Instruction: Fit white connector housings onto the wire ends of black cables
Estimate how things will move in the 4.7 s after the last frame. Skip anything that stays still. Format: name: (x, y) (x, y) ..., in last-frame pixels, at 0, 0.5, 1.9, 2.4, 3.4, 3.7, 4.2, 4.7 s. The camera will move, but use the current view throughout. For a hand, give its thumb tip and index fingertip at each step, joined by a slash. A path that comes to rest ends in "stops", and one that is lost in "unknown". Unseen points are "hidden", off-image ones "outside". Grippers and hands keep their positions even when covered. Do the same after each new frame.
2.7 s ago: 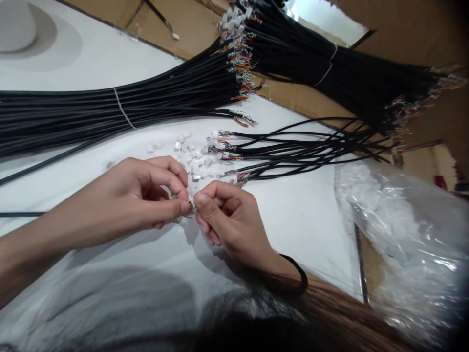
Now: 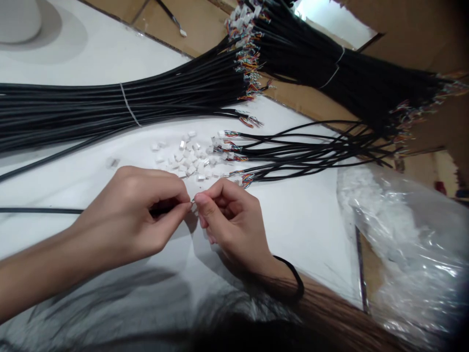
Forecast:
black cable with colored wire ends: (62, 210) (61, 210) (54, 199) (64, 194) (64, 197) (63, 198) (64, 196) (65, 194)
small white connector housing: (194, 202) (194, 202) (206, 196) (205, 191) (207, 186) (206, 187) (208, 185) (209, 183)
left hand: (188, 205)/(181, 224) (188, 204)/(185, 221) (191, 187)/(196, 194) (184, 185)/(196, 182) (180, 194)/(198, 178) (186, 195)/(197, 180) (191, 199)/(198, 208) (191, 191)/(192, 203)
right hand: (192, 192)/(205, 210) (192, 196)/(203, 211) (206, 201)/(201, 195) (206, 196)/(202, 188) (210, 189)/(204, 185) (207, 188)/(204, 187) (210, 185)/(207, 185) (211, 181)/(206, 184)

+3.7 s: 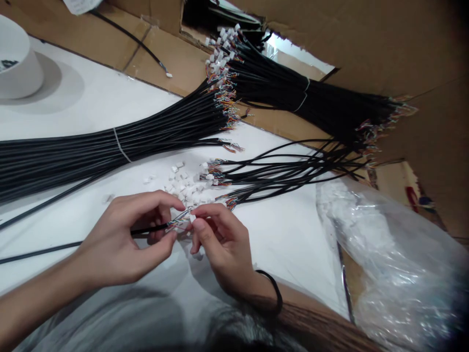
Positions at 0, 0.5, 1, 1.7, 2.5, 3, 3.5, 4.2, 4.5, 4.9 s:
black cable with colored wire ends: (66, 246) (67, 243) (68, 244) (68, 244) (70, 240) (71, 238) (68, 244) (71, 243) stops
small white connector housing: (192, 218) (194, 216) (194, 215) (195, 223) (193, 227) (190, 225) (190, 224) (189, 226) stops
left hand: (174, 227)/(184, 212) (180, 230)/(186, 238) (179, 224)/(180, 234) (179, 223)/(177, 235) (176, 226)/(179, 241) (176, 223)/(182, 229) (172, 216)/(184, 223) (175, 221)/(184, 236) stops
right hand: (193, 220)/(190, 218) (195, 218)/(193, 215) (195, 213)/(192, 214) (196, 215)/(195, 230) (194, 229)/(191, 225) (192, 226)/(189, 221) (190, 223)/(189, 220) (190, 228)/(187, 221) (190, 227)/(186, 223) (188, 230)/(184, 225)

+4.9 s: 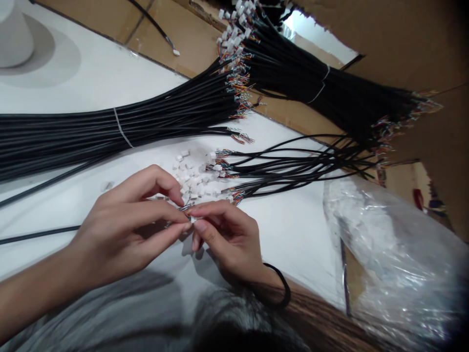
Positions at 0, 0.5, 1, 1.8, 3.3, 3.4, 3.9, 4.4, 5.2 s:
black cable with colored wire ends: (64, 230) (64, 232) (63, 228) (66, 225) (65, 236) (65, 235) (60, 243) stops

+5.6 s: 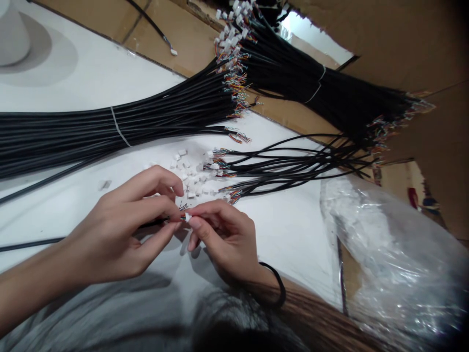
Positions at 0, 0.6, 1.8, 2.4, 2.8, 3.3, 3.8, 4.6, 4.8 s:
black cable with colored wire ends: (54, 241) (55, 238) (48, 239) (37, 243) (23, 257) (32, 266) (52, 260) stops
small white connector housing: (188, 217) (187, 217) (188, 215) (189, 214) (190, 210) (194, 210) (195, 211) stops
left hand: (177, 216)/(180, 227) (174, 213)/(181, 224) (174, 216)/(190, 196) (173, 218)/(189, 201) (167, 213)/(188, 205) (172, 221)/(192, 225) (184, 237)/(188, 244) (181, 219)/(195, 220) (178, 218)/(190, 221)
right hand: (186, 220)/(188, 217) (186, 220)/(187, 218) (188, 220)/(188, 215) (186, 223)/(188, 212) (188, 216)/(189, 207) (192, 213)/(192, 209) (187, 217)/(191, 211) (198, 213)/(193, 220) (198, 213)/(193, 220)

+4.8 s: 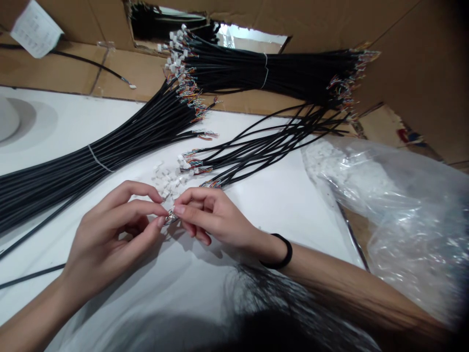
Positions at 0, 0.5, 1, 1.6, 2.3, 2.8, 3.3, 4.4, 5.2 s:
black cable with colored wire ends: (53, 269) (55, 267) (54, 263) (56, 264) (60, 262) (55, 268) stops
small white connector housing: (173, 209) (175, 208) (175, 212) (172, 215) (170, 219) (172, 213) (172, 216) (170, 216) (172, 211)
left hand: (161, 218)/(171, 217) (161, 223)/(169, 225) (161, 221)/(160, 229) (164, 221)/(158, 236) (164, 222)/(168, 232) (162, 227)/(170, 216) (168, 236)/(173, 231) (164, 231)/(177, 231) (165, 231)/(171, 239)
right hand: (170, 207)/(175, 216) (170, 208)/(175, 215) (168, 215)/(180, 221) (164, 220)/(178, 225) (165, 227)/(175, 229) (167, 216)/(177, 223) (166, 217)/(179, 225) (166, 221)/(173, 222) (167, 212)/(179, 219)

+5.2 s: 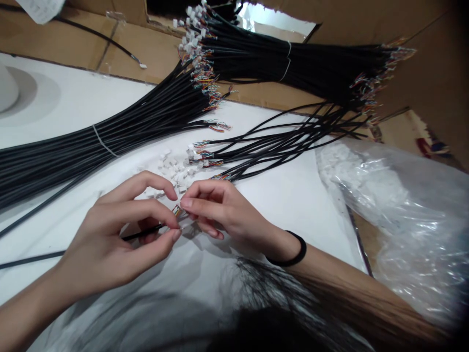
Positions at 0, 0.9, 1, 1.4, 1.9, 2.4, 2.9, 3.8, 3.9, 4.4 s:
black cable with colored wire ends: (54, 255) (40, 258) (39, 257) (21, 266) (38, 266) (60, 252) (66, 252) (52, 254) (51, 254) (61, 253)
left hand: (171, 223)/(178, 233) (173, 226)/(182, 240) (173, 226)/(185, 238) (171, 224)/(178, 234) (167, 205)/(167, 209) (164, 207)/(166, 208) (167, 209)/(174, 212) (160, 211)/(168, 210) (158, 210)/(168, 210) (159, 211)/(172, 212)

